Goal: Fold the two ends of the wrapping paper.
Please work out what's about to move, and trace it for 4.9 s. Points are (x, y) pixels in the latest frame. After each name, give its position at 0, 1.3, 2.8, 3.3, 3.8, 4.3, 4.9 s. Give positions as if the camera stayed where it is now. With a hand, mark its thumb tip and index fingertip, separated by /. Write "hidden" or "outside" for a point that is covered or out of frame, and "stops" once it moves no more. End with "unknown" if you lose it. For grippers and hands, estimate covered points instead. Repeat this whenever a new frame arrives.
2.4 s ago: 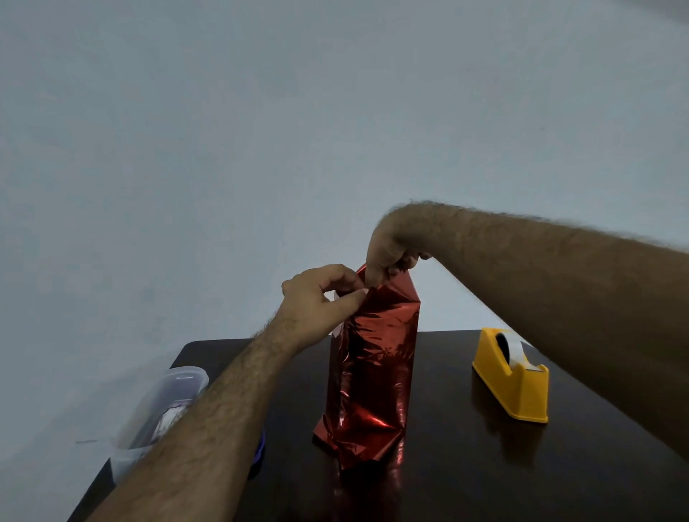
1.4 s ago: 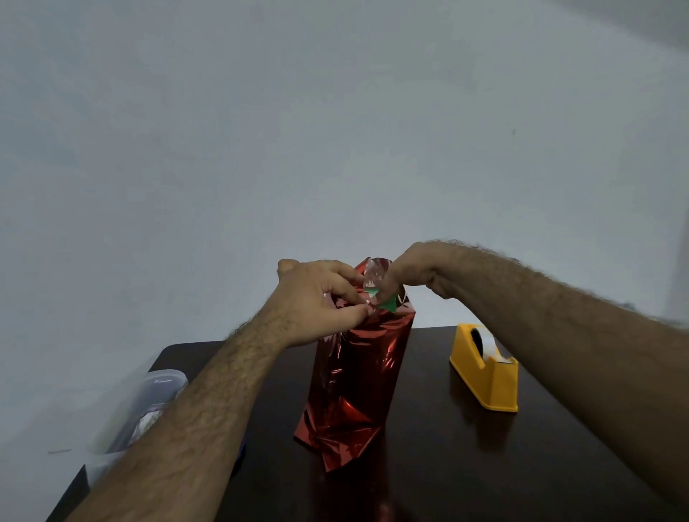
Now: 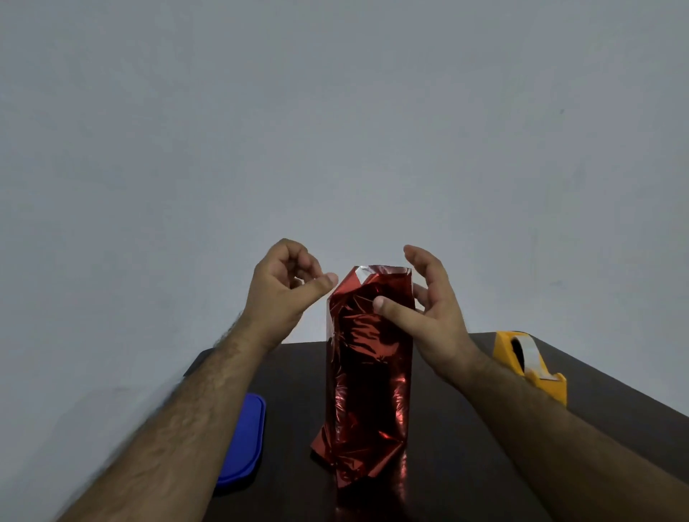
box wrapped in red foil paper: (369, 375) (378, 377) (382, 383) (382, 387) stops
left hand: (336, 279)/(311, 271) (380, 357)/(381, 352) (382, 332)/(353, 308) (397, 304)/(392, 286) (400, 328)/(382, 297) (409, 331)/(375, 298) (413, 329)/(374, 294)
right hand: (375, 304)/(403, 254) (386, 305)/(379, 298) (389, 315)/(384, 293) (391, 319)/(384, 295) (415, 307)/(406, 276) (504, 334)/(510, 330) (548, 371)/(569, 371)

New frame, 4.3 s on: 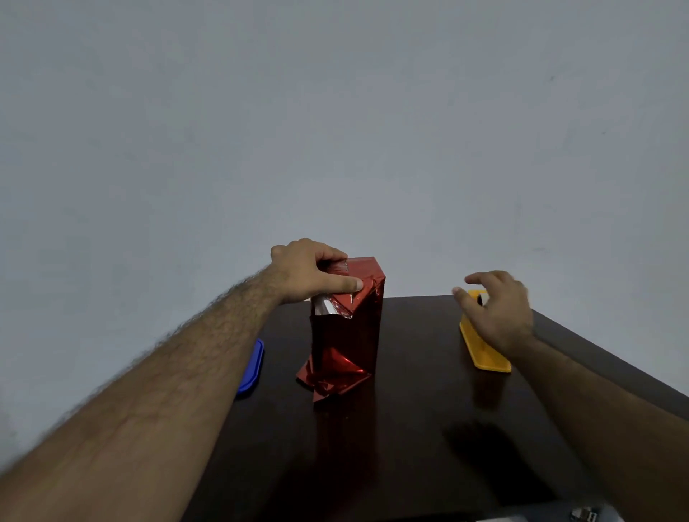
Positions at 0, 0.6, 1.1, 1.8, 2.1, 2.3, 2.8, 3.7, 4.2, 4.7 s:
piece of clear tape: hidden hidden hidden hidden hidden (483, 339) (387, 260) (344, 269) (347, 271) (351, 266)
left hand: (363, 280)/(347, 257) (364, 278)/(347, 254) (365, 275)/(346, 254) (365, 276)/(346, 256) (364, 275)/(348, 255) (365, 276)/(346, 255) (367, 281)/(347, 256) (365, 282)/(346, 278) (365, 279)/(353, 269) (365, 281)/(346, 254)
right hand: (457, 287)/(467, 286) (499, 320)/(518, 321) (502, 313)/(507, 314) (497, 327)/(511, 344) (498, 340)/(508, 348) (482, 340)/(483, 345) (386, 257)/(391, 260) (341, 270)/(350, 265) (343, 272)/(369, 252) (357, 256)/(391, 246)

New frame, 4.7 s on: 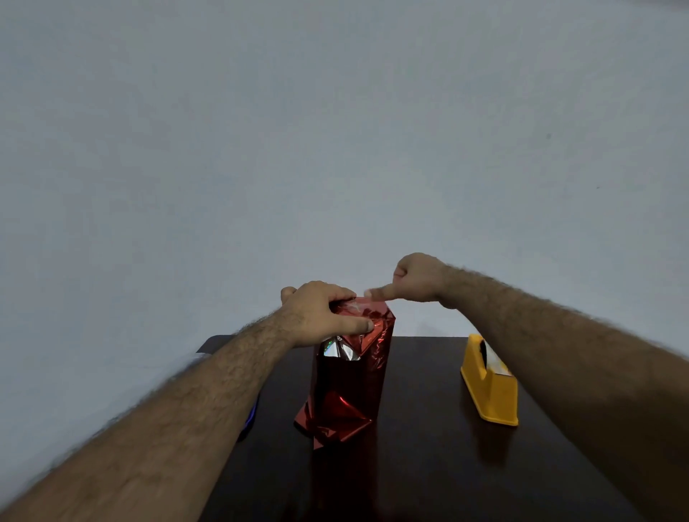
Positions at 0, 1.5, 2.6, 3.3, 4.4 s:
box wrapped in red foil paper: (350, 371) (351, 356) stops
left hand: (373, 322)/(354, 293) (346, 293)/(349, 296) (315, 286)/(321, 294) (321, 305)/(323, 299) (329, 292)/(326, 295)
right hand: (366, 296)/(399, 287) (357, 279)/(360, 285) (346, 271)/(350, 281) (349, 270)/(353, 279) (346, 281)/(347, 281)

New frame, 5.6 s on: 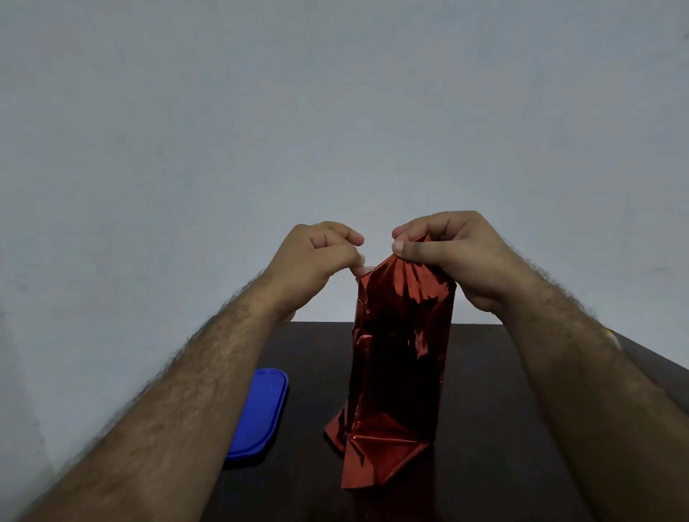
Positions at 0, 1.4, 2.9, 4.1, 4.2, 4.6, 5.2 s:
left hand: (356, 260)/(362, 272) (378, 276)/(380, 264) (383, 275)/(424, 270) (400, 278)/(398, 294) (400, 277)/(396, 292) (403, 274)/(408, 278) (403, 275)/(408, 279)
right hand: (397, 250)/(401, 248) (392, 254)/(390, 253) (412, 276)/(415, 263) (672, 375)/(687, 392) (664, 387)/(680, 402) (638, 398)/(646, 396) (646, 416)/(652, 414)

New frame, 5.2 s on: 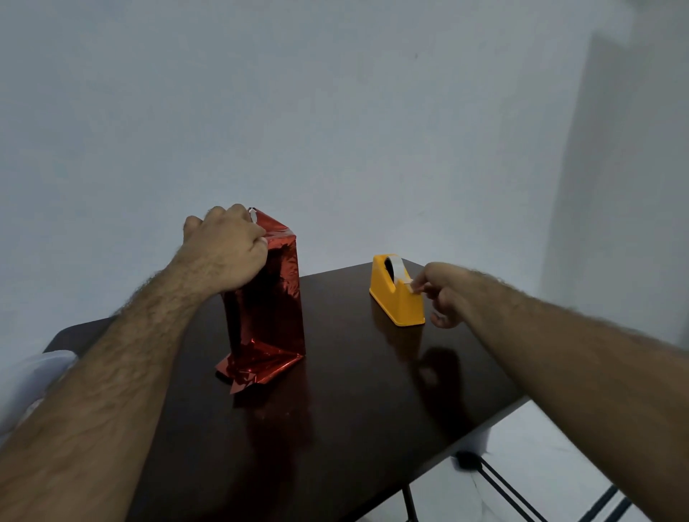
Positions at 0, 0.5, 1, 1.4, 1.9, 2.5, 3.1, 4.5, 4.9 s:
piece of clear tape: hidden hidden (398, 300) (295, 210) (271, 227) (267, 233) (274, 234) hidden hidden
left hand: (258, 233)/(261, 237) (257, 232)/(264, 234) (254, 229)/(265, 227) (256, 231)/(266, 227) (256, 231)/(267, 225) (255, 232)/(269, 226) (254, 233)/(267, 231) (261, 233)/(261, 196) (271, 243)/(261, 206)
right hand: (412, 294)/(415, 292) (414, 288)/(420, 294) (400, 300)/(403, 307) (300, 207)/(300, 213) (277, 224)/(277, 222) (271, 234)/(289, 226) (272, 217)/(294, 223) (393, 271)/(409, 265) (402, 298)/(413, 286)

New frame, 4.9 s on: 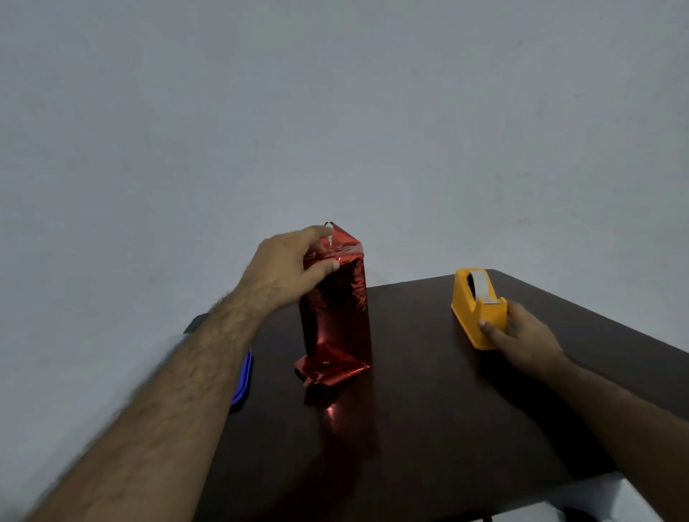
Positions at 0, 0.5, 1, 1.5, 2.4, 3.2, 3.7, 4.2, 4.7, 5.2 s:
yellow tape dispenser: (479, 308) (488, 314) (499, 313) (508, 312) (500, 312) (491, 313) (492, 310) (483, 278) stops
piece of clear tape: hidden hidden hidden hidden hidden hidden (458, 296) (312, 215) (311, 247) (316, 255)
left hand: (337, 262)/(331, 226) (340, 260)/(330, 228) (468, 290)/(468, 296) (492, 304)/(484, 306) (484, 320)/(489, 315) unknown
right hand: (480, 321)/(497, 307) (483, 322)/(496, 303) (481, 324)/(492, 305) (484, 321)/(494, 301) (486, 341)/(492, 307) (495, 349)/(490, 310) (490, 324)/(496, 293) (319, 230)/(345, 240) (325, 254)/(339, 253) (322, 253)/(338, 254)

